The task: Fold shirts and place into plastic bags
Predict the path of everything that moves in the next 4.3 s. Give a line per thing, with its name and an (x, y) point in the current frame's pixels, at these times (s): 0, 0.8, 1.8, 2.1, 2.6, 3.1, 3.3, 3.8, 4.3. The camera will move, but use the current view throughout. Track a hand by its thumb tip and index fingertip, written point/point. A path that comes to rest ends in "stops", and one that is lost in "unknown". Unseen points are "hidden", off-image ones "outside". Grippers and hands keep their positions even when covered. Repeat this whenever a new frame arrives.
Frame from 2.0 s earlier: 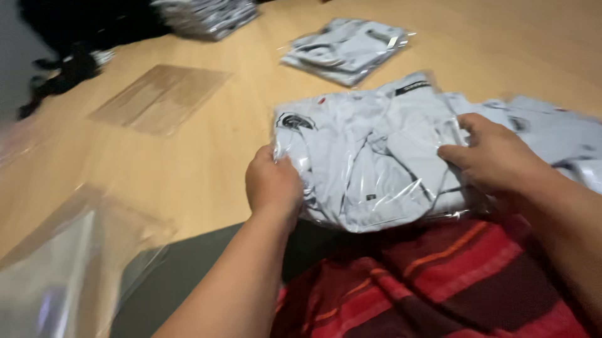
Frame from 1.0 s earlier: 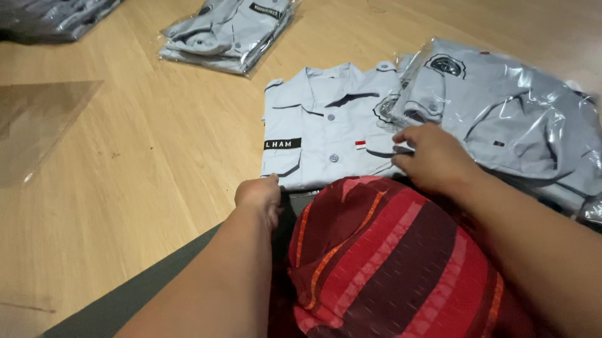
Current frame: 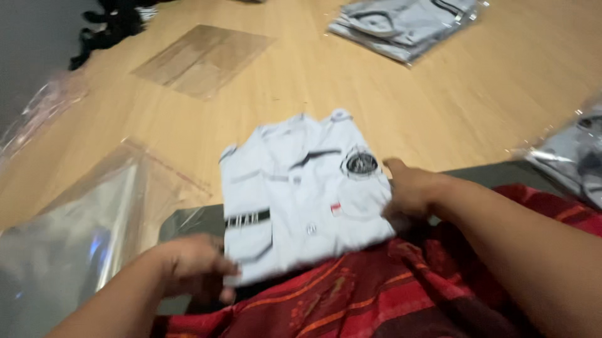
light blue uniform shirt with LHAM name tag: (303, 199) (283, 213) (291, 194) (285, 198) (297, 202) (336, 172) (328, 182) (324, 184) (323, 187)
clear plastic bag: hidden hidden hidden hidden hidden (99, 219) (111, 210) (120, 212) (106, 217)
left hand: (235, 276)/(243, 262) (222, 221)/(220, 227) (281, 180)/(280, 181) (320, 172)/(294, 183) (316, 230)/(298, 214) (177, 226)/(161, 219) (140, 228)/(121, 226) (103, 278)/(89, 288) (70, 233)/(76, 247)
right hand: (383, 218)/(384, 170) (461, 174)/(462, 171) (302, 204)/(308, 192) (276, 231)/(280, 223) (315, 223)/(304, 164) (348, 169)/(355, 158) (346, 184)/(347, 173) (343, 182)/(355, 179) (335, 187)/(354, 181)

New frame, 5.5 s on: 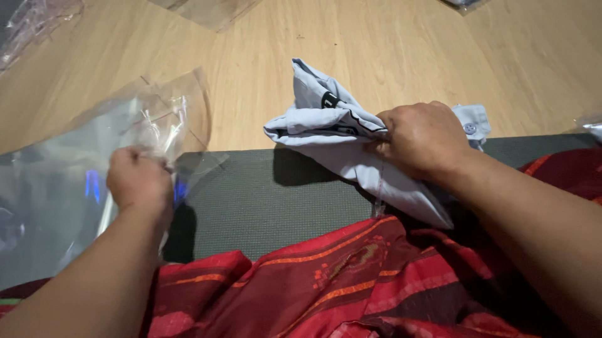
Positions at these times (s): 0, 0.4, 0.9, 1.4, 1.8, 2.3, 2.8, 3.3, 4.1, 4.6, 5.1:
light blue uniform shirt with LHAM name tag: (369, 146) (369, 147) (369, 144) (369, 146) (369, 145) (369, 145) (369, 145) (372, 148) (370, 149) (427, 106) (392, 135)
clear plastic bag: (150, 146) (187, 146) (159, 165) (161, 154) (159, 145) (164, 149) (164, 115) (162, 175) (181, 54) (218, 123) (225, 173)
clear plastic bag: (179, 160) (205, 160) (219, 170) (235, 197) stops
left hand: (160, 146)/(164, 158) (208, 158)/(209, 155) (153, 155)/(130, 144) (172, 161)/(154, 158) (149, 132)/(141, 122) (171, 131)/(166, 139) (174, 105)/(180, 79) (151, 180)/(154, 179) (210, 69)/(239, 45) (235, 150)/(227, 138) (198, 181)/(223, 192)
right hand: (371, 145)/(391, 138) (370, 146)/(391, 141) (370, 145)/(390, 137) (373, 143)/(389, 138) (374, 143)/(386, 140) (375, 143)/(390, 139) (374, 143)/(386, 139) (375, 148)/(389, 142) (368, 144)/(383, 146) (420, 106)/(442, 106) (397, 132)/(399, 133)

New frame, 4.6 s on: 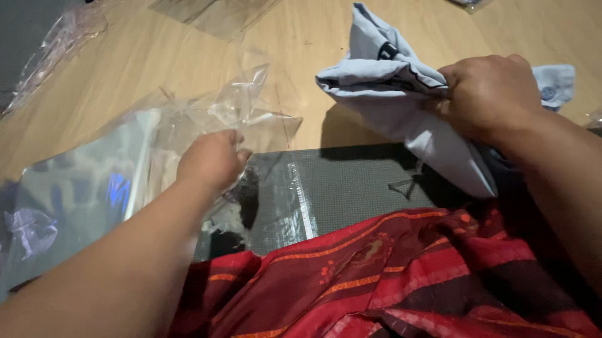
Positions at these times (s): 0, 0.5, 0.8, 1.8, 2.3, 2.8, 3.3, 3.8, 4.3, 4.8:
light blue uniform shirt with LHAM name tag: (433, 103) (398, 134) (400, 131) (369, 126) (356, 148) (365, 143) (366, 154) (382, 141) (375, 148) (373, 143)
clear plastic bag: (230, 127) (237, 174) (191, 87) (212, 143) (225, 137) (240, 140) (237, 142) (246, 134) (244, 131) (242, 95)
left hand: (247, 152)/(239, 140) (213, 182)/(237, 192) (131, 79)/(143, 75) (237, 125)/(240, 141) (229, 109)/(236, 125) (256, 107)/(264, 129) (263, 97)/(263, 94) (281, 95)/(292, 104) (338, 119)/(338, 106) (193, 162)/(212, 157)
right hand: (426, 104)/(448, 103) (403, 130)/(406, 131) (401, 130)/(409, 128) (391, 124)/(391, 122) (379, 144)/(367, 142) (385, 142)/(374, 137) (379, 156)/(373, 148) (390, 133)/(386, 129) (374, 138)/(354, 69) (370, 130)/(357, 110)

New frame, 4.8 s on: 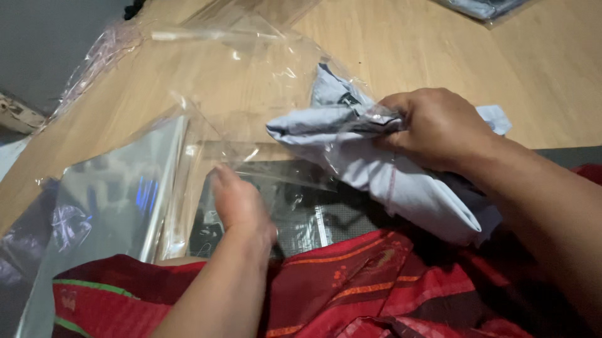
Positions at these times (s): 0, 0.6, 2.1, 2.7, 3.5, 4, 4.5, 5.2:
light blue uniform shirt with LHAM name tag: (386, 155) (391, 167) (371, 181) (373, 190) (357, 158) (390, 149) (371, 161) (362, 158)
clear plastic bag: (263, 108) (295, 117) (335, 133) (342, 131) (357, 134) (390, 145) (374, 166) (362, 164)
left hand: (216, 169)/(233, 164) (349, 154)/(344, 170) (338, 114)/(367, 139) (379, 151)/(374, 160) (351, 134)/(355, 138) (329, 149)/(331, 176) (313, 167)/(325, 179) (342, 197)/(307, 187)
right hand: (383, 142)/(371, 124) (377, 145)/(376, 119) (354, 156)/(356, 146) (364, 176)/(371, 167) (361, 137)/(370, 131) (377, 128)/(388, 111) (423, 180)/(418, 147) (356, 224)/(338, 179)

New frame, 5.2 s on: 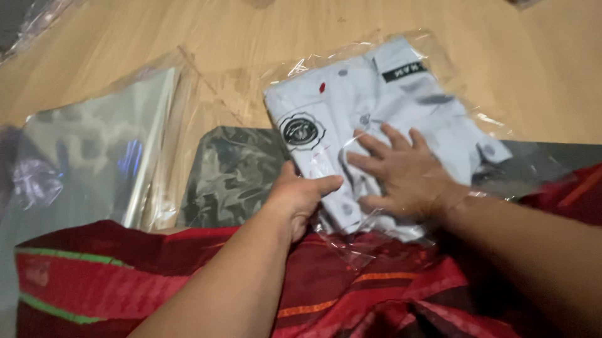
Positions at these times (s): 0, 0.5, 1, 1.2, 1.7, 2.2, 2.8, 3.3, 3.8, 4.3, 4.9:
light blue uniform shirt with LHAM name tag: (376, 136) (373, 119) (366, 115) (368, 115) (361, 119) (347, 91) (378, 50) (384, 55) (359, 127) (371, 150) (351, 104)
clear plastic bag: (376, 143) (378, 128) (365, 126) (367, 125) (361, 131) (347, 103) (379, 74) (380, 71) (360, 143) (371, 165) (351, 126)
left hand: (353, 177)/(312, 163) (346, 169)/(299, 153) (278, 164)/(253, 152) (300, 168)/(298, 173) (302, 187)/(268, 154) (443, 95)/(390, 121) (336, 44)/(354, 51) (277, 48)/(271, 9) (288, 178)/(280, 177) (297, 172)/(298, 165) (260, 160)/(257, 165)
right hand: (362, 206)/(346, 157) (411, 123)/(442, 116) (448, 192)/(448, 213) (491, 111)/(496, 118) (460, 135)/(464, 142) (410, 132)/(400, 127) (413, 130)/(388, 166) (495, 31)/(534, 9) (436, 141)/(445, 158) (442, 121)/(434, 129) (454, 126)/(462, 141)

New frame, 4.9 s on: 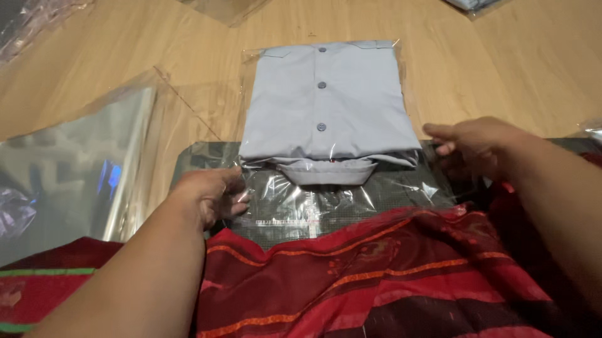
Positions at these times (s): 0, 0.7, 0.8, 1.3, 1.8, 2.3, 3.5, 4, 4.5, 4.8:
light blue uniform shirt with LHAM name tag: (327, 111) (327, 111) (326, 108) (325, 102) (325, 97) (328, 100) (317, 98) (327, 104) stops
clear plastic bag: (329, 131) (329, 125) (328, 125) (325, 119) (326, 114) (328, 117) (317, 115) (329, 118) (328, 123) (328, 124)
left hand: (243, 170)/(239, 175) (326, 216)/(319, 219) (343, 214)/(330, 215) (342, 201)/(345, 166) (351, 220)/(327, 166) (341, 183)/(339, 187) (349, 216)/(333, 189) (323, 197)/(306, 154) (303, 173)/(294, 202) (248, 148)/(224, 164)
right hand: (425, 127)/(434, 140) (341, 216)/(339, 215) (341, 202)/(338, 196) (355, 164)/(346, 126) (347, 150)/(333, 118) (348, 160)/(334, 116) (351, 153)/(343, 134) (386, 169)/(361, 153) (401, 131)/(425, 155) (404, 144)/(425, 155)

